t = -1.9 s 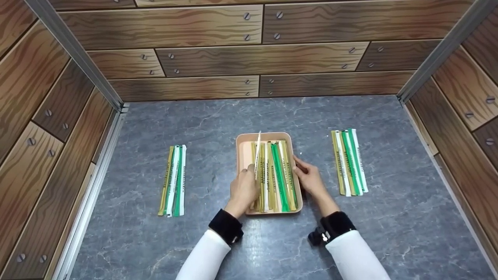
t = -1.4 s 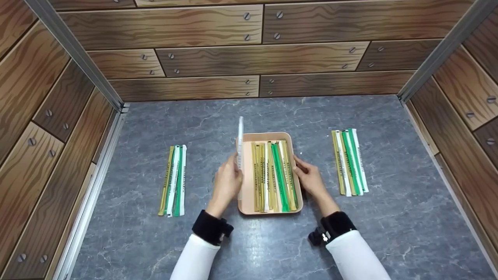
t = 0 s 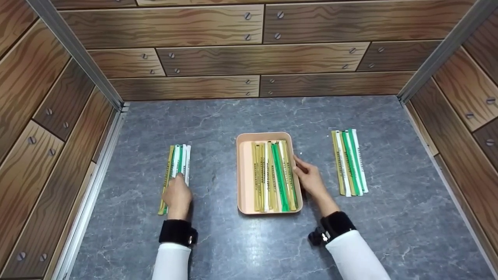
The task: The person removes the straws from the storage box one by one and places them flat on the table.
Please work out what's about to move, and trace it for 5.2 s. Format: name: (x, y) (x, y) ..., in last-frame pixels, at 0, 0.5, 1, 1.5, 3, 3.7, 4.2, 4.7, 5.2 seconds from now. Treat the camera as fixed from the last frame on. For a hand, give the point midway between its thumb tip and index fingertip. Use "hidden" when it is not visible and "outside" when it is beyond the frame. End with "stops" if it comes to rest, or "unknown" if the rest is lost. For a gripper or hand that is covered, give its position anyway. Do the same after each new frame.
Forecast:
yellow wrapped straw: (255, 176) (255, 176) (255, 176) (255, 174) (253, 172) (208, 173) (187, 175) stops
left hand: (192, 185) (228, 173) (266, 180) (264, 185) (259, 178) (213, 177) (194, 182) (203, 180) (255, 176)

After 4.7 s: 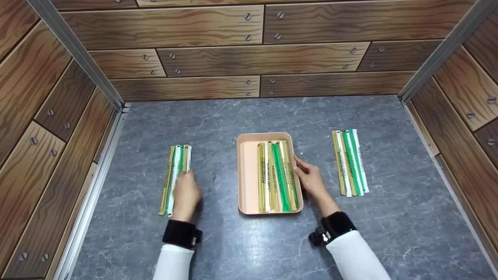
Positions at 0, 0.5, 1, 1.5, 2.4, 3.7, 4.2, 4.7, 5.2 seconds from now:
yellow wrapped straw: (260, 177) (260, 177) (260, 177) (258, 176) (255, 174) (190, 175) (187, 176) stops
left hand: (204, 180) (256, 176) (268, 184) (265, 185) (261, 180) (198, 177) (197, 181) (212, 176) (264, 182)

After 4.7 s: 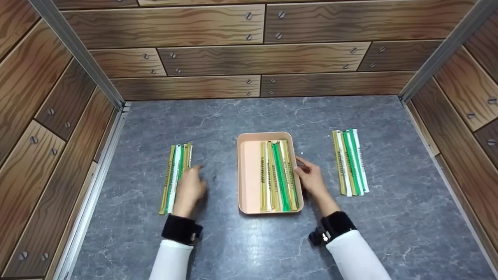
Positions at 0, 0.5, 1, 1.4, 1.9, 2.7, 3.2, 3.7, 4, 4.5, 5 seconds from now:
yellow wrapped straw: (263, 175) (263, 175) (263, 175) (262, 175) (260, 174) (256, 173) (249, 172) (221, 169) (200, 171) (182, 175) (183, 177)
left hand: (212, 176) (265, 182) (269, 187) (269, 186) (267, 184) (262, 187) (256, 181) (229, 180) (206, 178) (188, 180) (185, 181)

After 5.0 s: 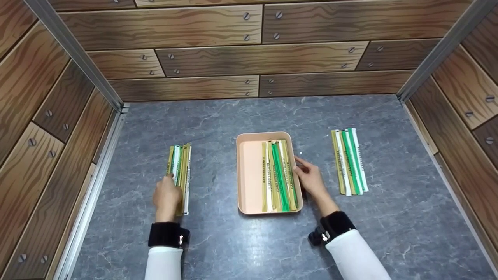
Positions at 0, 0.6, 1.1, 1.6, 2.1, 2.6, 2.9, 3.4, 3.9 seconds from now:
yellow wrapped straw: (289, 173) (289, 173) (289, 173) (289, 173) (289, 173) (287, 168) (280, 170) (277, 168) (310, 156)
left hand: (184, 182) (223, 171) (247, 163) stops
right hand: (299, 164) (299, 164) (300, 164) (299, 164) (290, 163) (289, 183) (286, 180) (284, 169) (317, 157)

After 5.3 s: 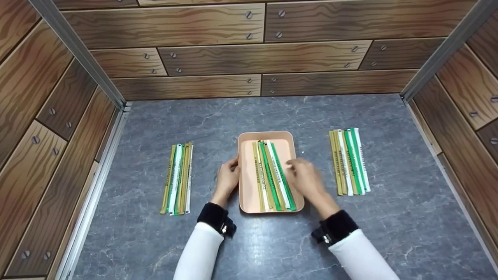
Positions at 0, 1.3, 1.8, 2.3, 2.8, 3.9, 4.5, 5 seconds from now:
white wrapped straw: (278, 174) (279, 167) (298, 163) (344, 159) stops
right hand: (295, 169) (289, 174) (308, 170) (351, 165) (352, 165) (275, 179) stops

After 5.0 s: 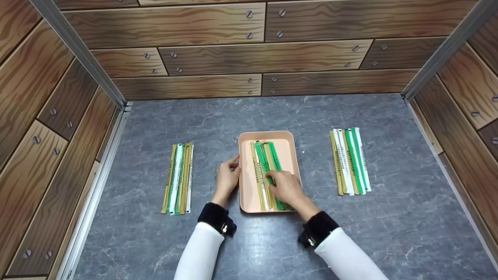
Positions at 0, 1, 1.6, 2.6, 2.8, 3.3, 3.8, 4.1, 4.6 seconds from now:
green wrapped straw: (268, 176) (296, 163) (354, 161) (346, 162) stops
green wrapped straw: (279, 169) (279, 169) (279, 169) (279, 169) (279, 169) (280, 173) (279, 172) (282, 171) (294, 160)
right hand: (275, 182) (308, 168) (359, 163) (302, 169) (290, 176) (289, 181) (290, 183) (290, 181) (301, 165)

